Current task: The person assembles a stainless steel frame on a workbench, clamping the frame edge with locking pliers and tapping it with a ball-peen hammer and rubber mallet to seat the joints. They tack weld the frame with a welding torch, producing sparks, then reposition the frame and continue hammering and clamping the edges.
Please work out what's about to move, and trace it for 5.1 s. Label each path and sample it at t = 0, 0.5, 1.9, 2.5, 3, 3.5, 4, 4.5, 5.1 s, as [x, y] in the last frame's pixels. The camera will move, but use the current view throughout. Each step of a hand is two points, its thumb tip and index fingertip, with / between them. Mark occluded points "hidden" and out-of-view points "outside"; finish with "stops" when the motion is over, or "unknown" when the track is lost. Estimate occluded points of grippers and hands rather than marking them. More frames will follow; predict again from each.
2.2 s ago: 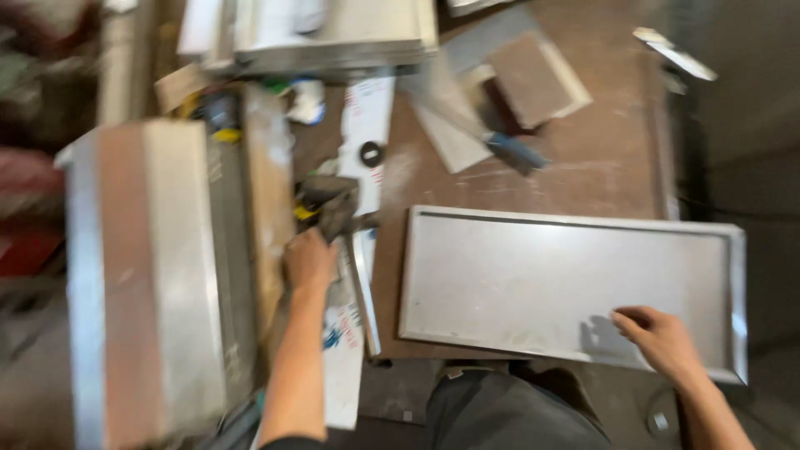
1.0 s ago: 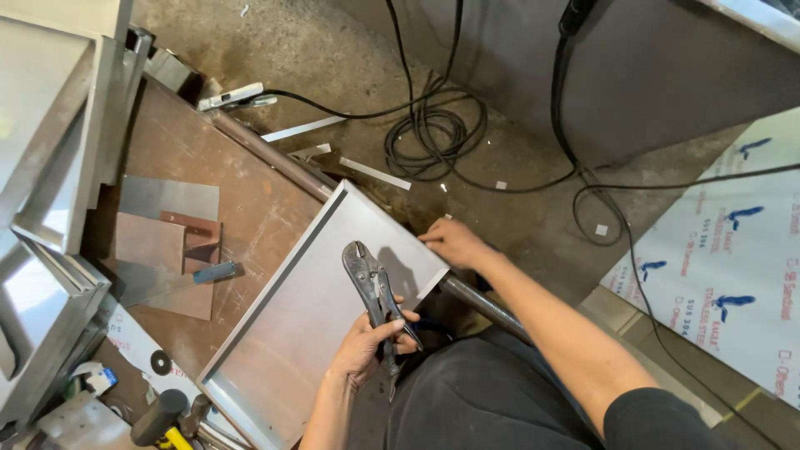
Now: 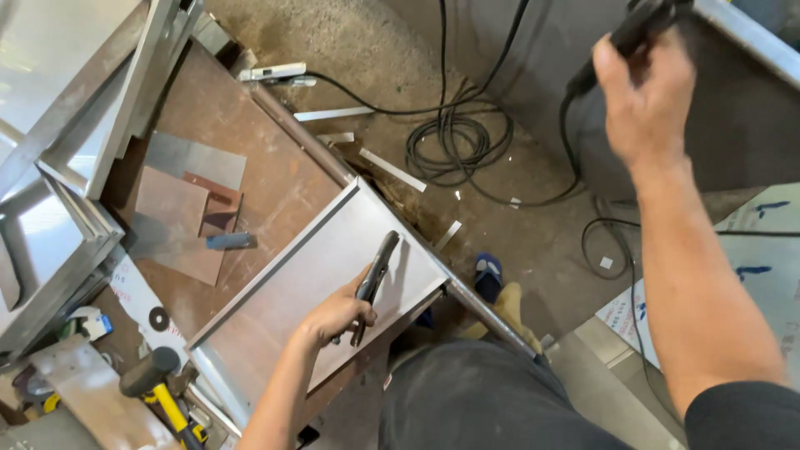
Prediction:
long stainless steel tray frame: [319, 300] [331, 349] [332, 339] [319, 310] [319, 310] [319, 310] [319, 310] [319, 310] [319, 298]
locking pliers: [374, 283] [384, 300] [391, 304] [382, 297] [383, 291] [390, 305] [337, 288] stops
black welding electrode holder: [629, 35] [583, 360] [477, 385] [551, 294] [500, 284] stops
steel-handled ball-peen hammer: [212, 402] [212, 402] [212, 402] [212, 402] [212, 402] [212, 402] [229, 410] [197, 383] [421, 294]
left hand: [371, 316]/[374, 264] [373, 329]/[395, 278] [385, 332]/[388, 328] [369, 334]/[391, 292] [383, 334]/[378, 287] [372, 344]/[362, 305] [228, 396]/[222, 410] [209, 380]/[193, 385] [377, 244]/[373, 222]
right hand: [605, 65]/[620, 57] [573, 377]/[571, 371] [457, 396]/[463, 394] [539, 286]/[542, 289] [510, 273]/[535, 272] [386, 315]/[390, 318] [336, 324]/[344, 317] [283, 360]/[300, 344] [390, 271]/[400, 265]

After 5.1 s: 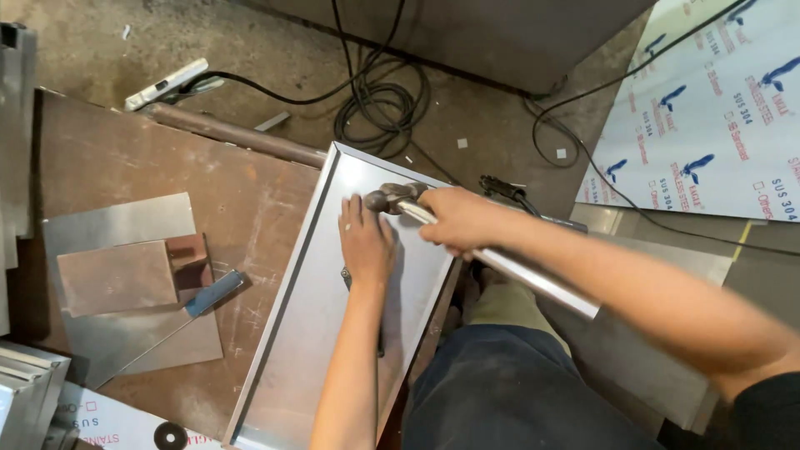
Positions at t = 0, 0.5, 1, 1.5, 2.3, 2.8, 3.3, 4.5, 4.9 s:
long stainless steel tray frame: [344, 312] [347, 296] [345, 292] [345, 294] [374, 289] [376, 288] [385, 295] [350, 312] [350, 312]
locking pliers: [356, 297] [356, 297] [356, 297] [356, 297] [356, 297] [356, 297] [356, 297] [301, 319] [435, 259]
steel-handled ball-peen hammer: [460, 234] [470, 193] [484, 184] [509, 190] [564, 182] [560, 186] [558, 189] [380, 288] [380, 288]
left hand: [381, 221]/[367, 201] [395, 190]/[364, 165] [395, 190]/[363, 166] [393, 192]/[359, 168] [476, 221]/[464, 233] [474, 224]/[462, 235] [475, 226]/[464, 237] [330, 336]/[308, 331] [435, 291]/[427, 266]
right hand: [420, 225]/[425, 217] [441, 199]/[455, 212] [452, 198]/[469, 210] [463, 206]/[475, 217] [524, 192]/[536, 199] [529, 198]/[538, 201] [528, 202]/[536, 203] [374, 302]/[393, 311] [422, 244]/[404, 263]

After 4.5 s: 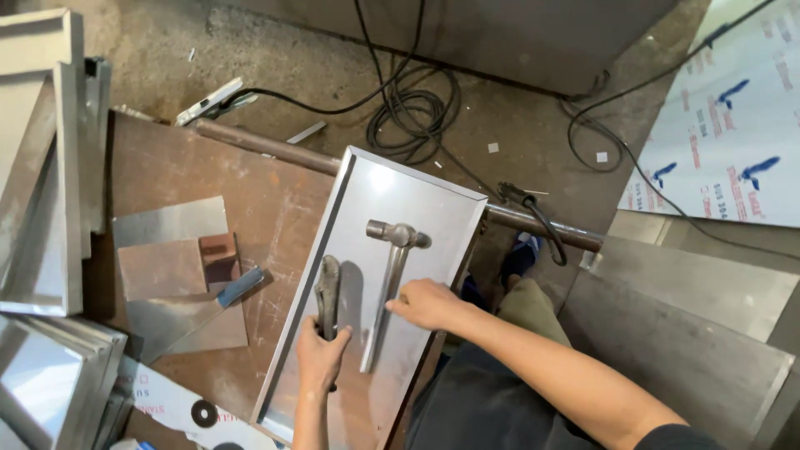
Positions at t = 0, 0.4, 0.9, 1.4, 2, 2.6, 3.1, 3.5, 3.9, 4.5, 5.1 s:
locking pliers: [328, 310] [444, 262] [455, 250] [467, 246] [458, 244] [458, 242] [454, 242] [451, 245] [459, 242] [459, 249] [464, 249]
black welding electrode holder: [524, 204] [524, 204] [524, 204] [524, 204] [524, 204] [524, 204] [528, 206] [593, 200] [580, 332] [545, 315] [541, 317]
left hand: [352, 326]/[334, 321] [437, 295]/[435, 268] [438, 250]/[453, 282] [469, 227]/[478, 263] [452, 280]/[455, 276] [455, 275]/[458, 267] [453, 273]/[454, 269] [447, 281]/[451, 273] [453, 287]/[457, 273] [457, 290]/[456, 284] [462, 290]/[459, 283]
right hand: [391, 299]/[410, 307] [430, 248]/[415, 265] [443, 243]/[440, 258] [453, 213]/[446, 233] [467, 223]/[463, 238] [491, 213]/[491, 205] [511, 207]/[529, 209] [582, 251]/[587, 230] [570, 345]/[576, 340] [539, 329]/[545, 326] [537, 333]/[542, 331]

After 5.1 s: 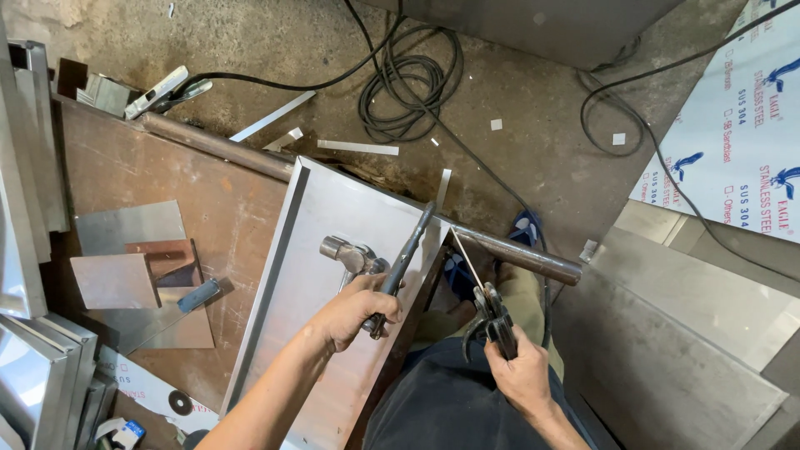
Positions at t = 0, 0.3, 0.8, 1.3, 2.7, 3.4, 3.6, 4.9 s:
long stainless steel tray frame: [335, 312] [337, 314] [341, 313] [344, 315] [348, 315] [317, 332] [310, 336] [300, 318]
locking pliers: [400, 266] [403, 266] [407, 266] [413, 270] [414, 271] [378, 276] [369, 280] hidden
black welding electrode holder: [496, 323] [497, 321] [500, 323] [505, 334] [512, 329] [516, 184] [503, 203] [431, 272]
left hand: [396, 312]/[400, 298] [397, 311]/[403, 298] [400, 311]/[406, 294] [401, 312]/[411, 294] [405, 315]/[416, 296] [380, 298]/[384, 303] [374, 300]/[377, 302] unknown
right hand: [491, 339]/[498, 335] [491, 337]/[497, 333] [493, 339]/[500, 337] [495, 348]/[501, 340] [502, 349]/[506, 344] [504, 189]/[505, 196] [497, 196]/[497, 203] [325, 275]/[333, 283]

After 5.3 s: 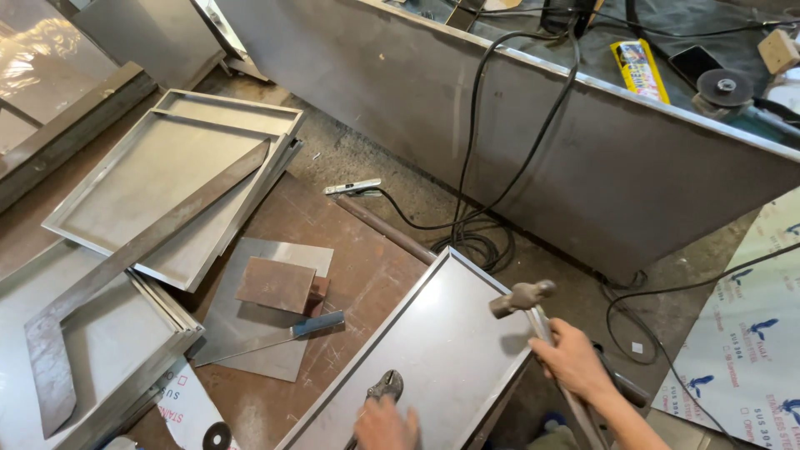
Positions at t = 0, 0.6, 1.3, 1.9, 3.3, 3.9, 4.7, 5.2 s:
long stainless steel tray frame: [402, 378] [399, 377] [387, 398] [387, 400] [391, 399] [412, 405] stops
locking pliers: [379, 402] [357, 423] [357, 423] [357, 423] [357, 423] [358, 433] [458, 330] [443, 317]
steel-handled ball-peen hammer: [549, 350] [650, 412] [564, 340] [559, 343] [486, 389] [477, 389] [484, 387] [484, 387]
left hand: [415, 411]/[390, 400] [496, 368]/[481, 370] [485, 372]/[469, 382] [486, 373]/[470, 382] [352, 367]/[343, 366] [373, 440]/[344, 440] [461, 371]/[446, 351] [436, 352]/[448, 377]
right hand: [532, 342]/[536, 339] [637, 411]/[644, 404] [551, 339]/[566, 335] [539, 341]/[551, 332] [476, 388]/[482, 379] [466, 391]/[463, 379] [441, 343]/[445, 342] [450, 319]/[433, 325]

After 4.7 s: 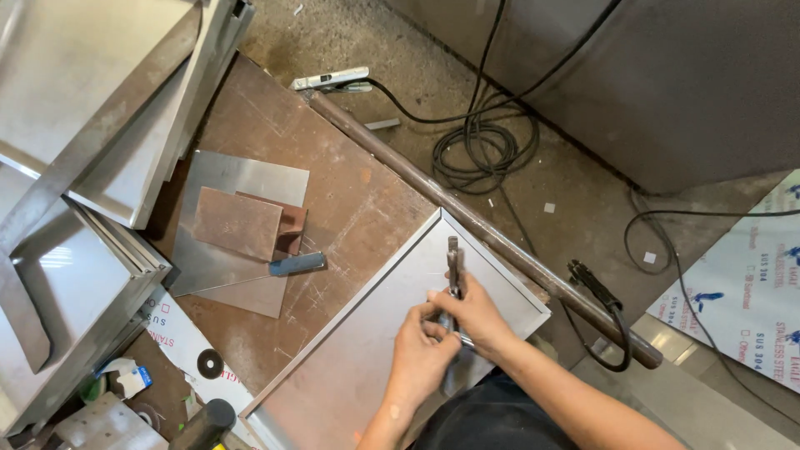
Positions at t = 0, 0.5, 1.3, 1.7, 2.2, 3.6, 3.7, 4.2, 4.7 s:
locking pliers: [452, 290] [436, 273] [444, 247] [441, 255] [438, 251] [455, 261] [455, 260] [427, 261] [423, 265]
steel-handled ball-peen hammer: [475, 346] [475, 346] [475, 346] [475, 346] [475, 346] [475, 346] [475, 346] [480, 352] [553, 302]
left hand: [453, 335]/[437, 308] [424, 318]/[436, 343] [457, 294]/[435, 293] [442, 304]/[429, 307] [450, 304]/[438, 305] [481, 285]/[488, 275] [478, 286]/[485, 276] [414, 274]/[455, 276] [403, 269]/[450, 274]
right hand: [432, 297]/[437, 288] [444, 277]/[424, 276] [432, 262]/[424, 259] [429, 272]/[422, 263] [429, 269]/[421, 259] [436, 264]/[454, 276] [434, 259]/[458, 275] [472, 319]/[470, 331] [529, 302]/[533, 308]

